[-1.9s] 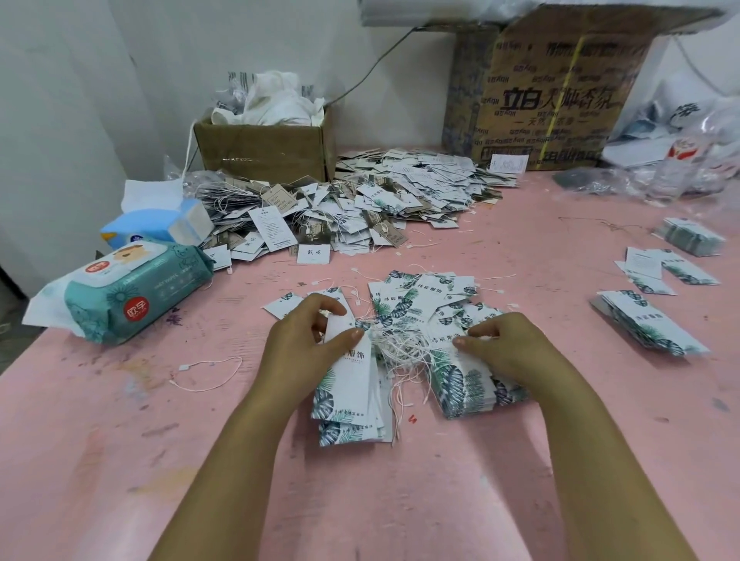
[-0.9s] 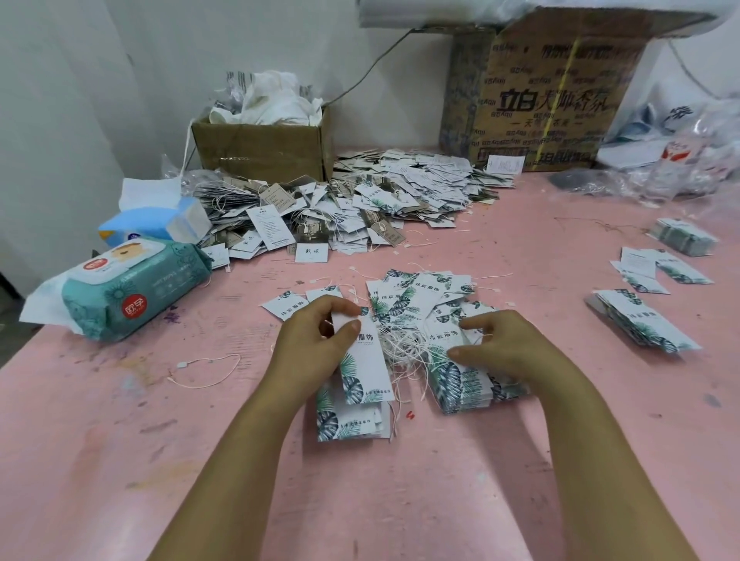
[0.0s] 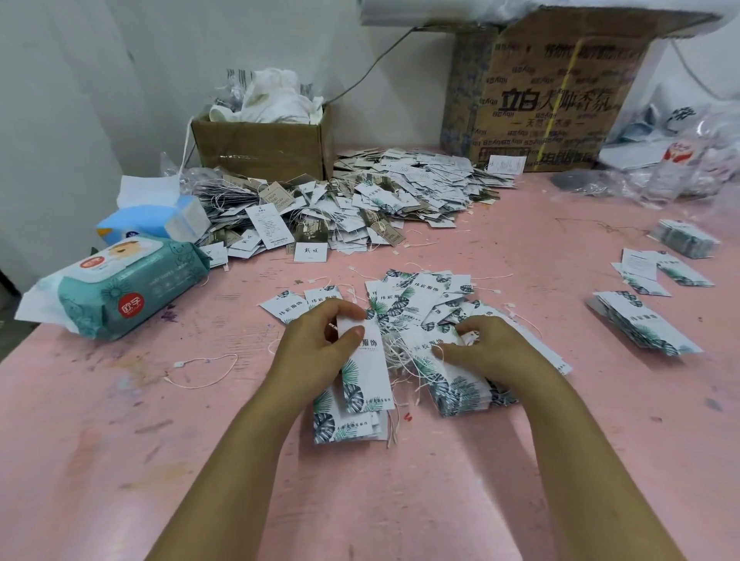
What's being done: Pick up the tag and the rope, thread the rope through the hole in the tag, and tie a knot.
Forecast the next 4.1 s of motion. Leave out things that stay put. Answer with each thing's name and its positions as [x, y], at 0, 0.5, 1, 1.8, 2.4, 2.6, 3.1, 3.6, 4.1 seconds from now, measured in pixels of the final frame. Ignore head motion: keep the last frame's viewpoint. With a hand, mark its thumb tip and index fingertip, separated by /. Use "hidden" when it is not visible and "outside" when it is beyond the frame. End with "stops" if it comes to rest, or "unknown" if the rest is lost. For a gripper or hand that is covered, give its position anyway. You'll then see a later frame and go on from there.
white leaf-print tag: [365, 364] [367, 360] [373, 355] [383, 358] [381, 368] [379, 371] [383, 372] [383, 372] [386, 377]
white leaf-print tag: [445, 361] [459, 341] [418, 306] [384, 346] [385, 352] [384, 356] [385, 360] [387, 360] [393, 373]
left hand: [360, 327]/[368, 318] [365, 323]/[371, 307] [364, 318]/[363, 297] [376, 327]/[374, 295] [382, 328]/[389, 291] [382, 332]/[391, 295] [389, 337]/[394, 296] [395, 339]/[397, 297] [379, 323]/[385, 313]
right hand: [430, 342]/[449, 323] [456, 321]/[477, 335] [429, 297]/[438, 317] [424, 298]/[420, 285] [405, 307]/[401, 301] [405, 311]/[404, 311] [402, 312]/[401, 318] [402, 314]/[400, 322] [387, 320]/[384, 325]

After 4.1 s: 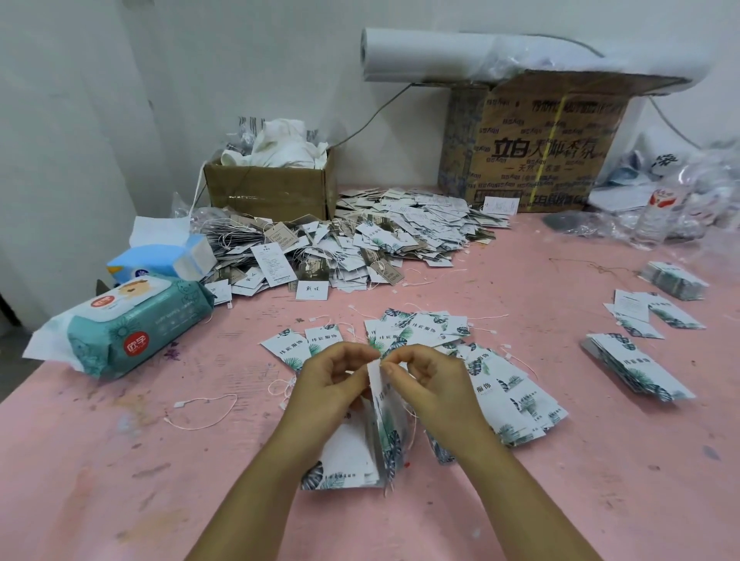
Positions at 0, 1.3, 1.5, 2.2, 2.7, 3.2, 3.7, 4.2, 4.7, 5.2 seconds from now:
white leaf-print tag: [391, 419] [378, 406] [383, 413] [393, 423] stops
white string with clasp: hidden [384, 364] [387, 369] [386, 378] [387, 380] [386, 375] [384, 375] [384, 376] [387, 382] [385, 385]
left hand: [377, 366]/[383, 356] [338, 345]/[342, 348] [356, 355]/[359, 345] [387, 371]/[393, 371] [386, 373]/[394, 373] [381, 364]/[387, 369] [380, 364]/[386, 364] [383, 369]/[389, 372] [388, 377]/[388, 375] [386, 381]/[385, 380]
right hand: [385, 364]/[382, 370] [442, 349]/[424, 351] [428, 349]/[424, 342] [383, 362]/[385, 362] [381, 360]/[384, 364] [389, 358]/[388, 349] [387, 359]/[384, 353] [386, 360]/[381, 364] [382, 370]/[383, 370] [383, 377]/[380, 377]

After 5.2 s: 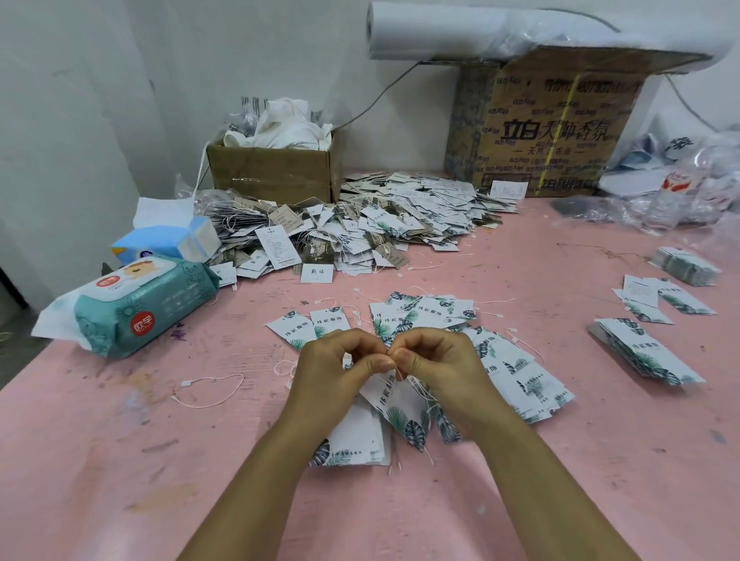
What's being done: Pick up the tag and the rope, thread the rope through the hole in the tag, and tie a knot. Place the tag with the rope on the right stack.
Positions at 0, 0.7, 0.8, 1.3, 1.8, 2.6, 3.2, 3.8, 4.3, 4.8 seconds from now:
white leaf-print tag: [398, 405] [392, 395] [387, 386] [385, 386] [413, 338] [410, 323] stops
white string with clasp: [392, 364] [371, 339] [362, 329] [334, 321] [361, 342] hidden hidden hidden hidden hidden
white string with clasp: hidden hidden hidden hidden hidden [392, 417] [391, 417] [407, 372] [415, 369] [429, 357]
left hand: [393, 361]/[391, 360] [365, 324]/[369, 324] [355, 318]/[359, 317] [312, 302]/[319, 303] [343, 331]/[345, 338] [348, 345]/[356, 338] [357, 347]/[364, 338] [380, 359]/[387, 349] [384, 359]/[392, 349] [383, 350]/[386, 345]
right hand: [389, 357]/[386, 356] [382, 358]/[380, 307] [376, 371]/[372, 316] [381, 370]/[377, 366] [423, 325]/[415, 333] [418, 345]/[412, 327] [386, 380]/[371, 375] [389, 346]/[376, 343] [386, 341]/[365, 345] [398, 335]/[369, 336]

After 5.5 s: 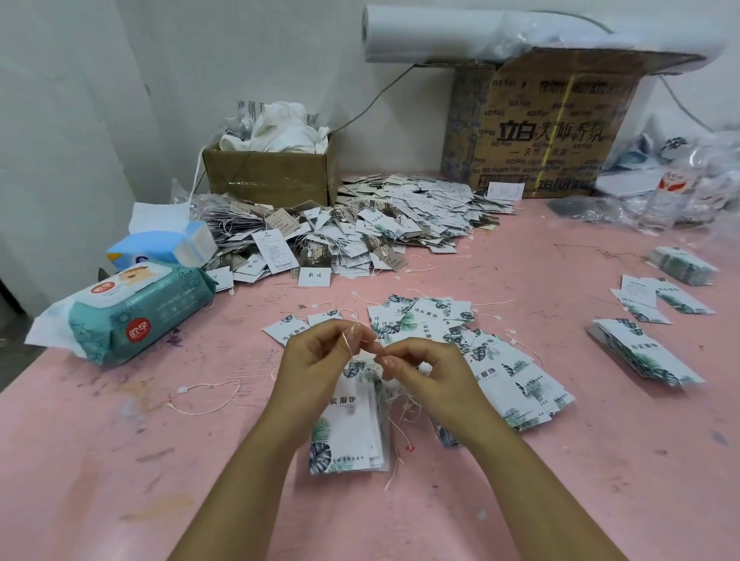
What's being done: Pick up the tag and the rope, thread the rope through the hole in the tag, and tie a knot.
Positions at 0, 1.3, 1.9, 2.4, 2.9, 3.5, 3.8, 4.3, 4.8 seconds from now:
white leaf-print tag: [343, 423] [339, 407] [337, 399] [334, 396] [338, 388] [346, 392] [367, 397] [345, 370] [349, 389]
white leaf-print tag: hidden [452, 391] [452, 391] [454, 384] [455, 375] [402, 361] [387, 373] [353, 335] [371, 361]
white string with clasp: [368, 356] [505, 315] hidden hidden hidden hidden hidden [421, 433] [412, 414]
left hand: [360, 329]/[377, 338] [354, 378]/[344, 341] [348, 369]/[337, 329] [349, 359]/[343, 324] [349, 344]/[343, 324] [334, 331]/[337, 319] [359, 333]/[354, 312] [329, 321]/[311, 304] [363, 344]/[354, 315]
right hand: [378, 358]/[373, 359] [512, 317]/[499, 302] [439, 371]/[456, 371] [441, 363]/[465, 366] [458, 351]/[479, 366] [399, 342]/[400, 356] [382, 348]/[390, 368] [428, 354]/[408, 346] [403, 335]/[401, 337]

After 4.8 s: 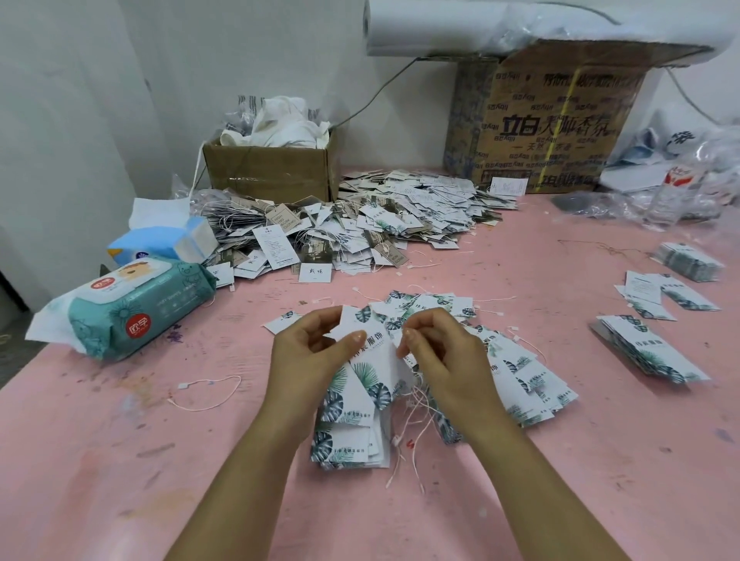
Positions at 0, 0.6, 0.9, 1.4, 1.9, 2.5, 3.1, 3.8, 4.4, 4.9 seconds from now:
white leaf-print tag: [349, 385] [360, 404] [363, 406] [385, 399] [383, 402] [384, 384] hidden hidden hidden hidden
white leaf-print tag: [372, 357] [393, 389] [395, 391] [402, 387] [397, 394] [388, 373] [381, 381] [395, 396] stops
white string with clasp: [413, 411] hidden hidden hidden hidden [370, 328] [385, 336] [380, 353] [383, 349] [385, 361]
left hand: [364, 339]/[355, 311] [393, 357]/[388, 334] [394, 362]/[391, 335] [377, 336]/[396, 330] [378, 345]/[384, 347] [350, 324]/[356, 328] [328, 316]/[329, 313] [379, 343]/[383, 344] [379, 341]/[382, 345] [390, 344]/[388, 348]
right hand: [404, 331]/[403, 333] [394, 340]/[390, 340] [390, 347]/[387, 344] [395, 342]/[392, 341] [387, 344]/[381, 337] [402, 334]/[386, 313] [440, 324]/[431, 322] [380, 347]/[381, 338] [384, 345]/[386, 338] [383, 354]/[382, 345]

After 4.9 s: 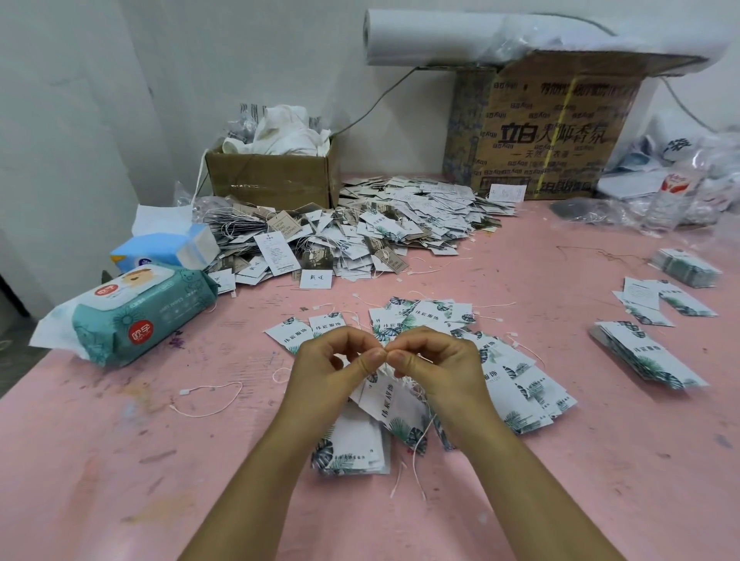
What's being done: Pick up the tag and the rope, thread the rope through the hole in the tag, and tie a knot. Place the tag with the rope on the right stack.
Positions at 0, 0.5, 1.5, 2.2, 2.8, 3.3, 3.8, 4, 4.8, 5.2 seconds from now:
white leaf-print tag: [393, 405] [394, 409] [401, 364] [412, 323] [412, 323] [412, 323] [412, 323] [412, 323] hidden hidden
white string with clasp: [385, 368] [385, 376] [356, 341] hidden hidden hidden hidden hidden hidden hidden
white string with clasp: hidden hidden hidden [388, 435] [388, 435] [388, 435] [386, 417] [385, 405] [405, 355] [415, 348]
left hand: [390, 351]/[389, 355] [387, 353]/[392, 356] [332, 325]/[339, 328] [351, 357]/[361, 352] [354, 358]/[357, 363] [359, 359]/[361, 362] [353, 357]/[359, 359] [357, 350]/[362, 353] [408, 372]/[410, 360] [404, 368]/[408, 362]
right hand: [383, 360]/[383, 352] [380, 364]/[380, 353] [401, 351]/[402, 345] [411, 342]/[425, 308] [402, 353]/[389, 337] [395, 360]/[381, 348] [384, 392]/[368, 375] [379, 380]/[366, 376] [395, 338]/[390, 326] [409, 329]/[404, 320]

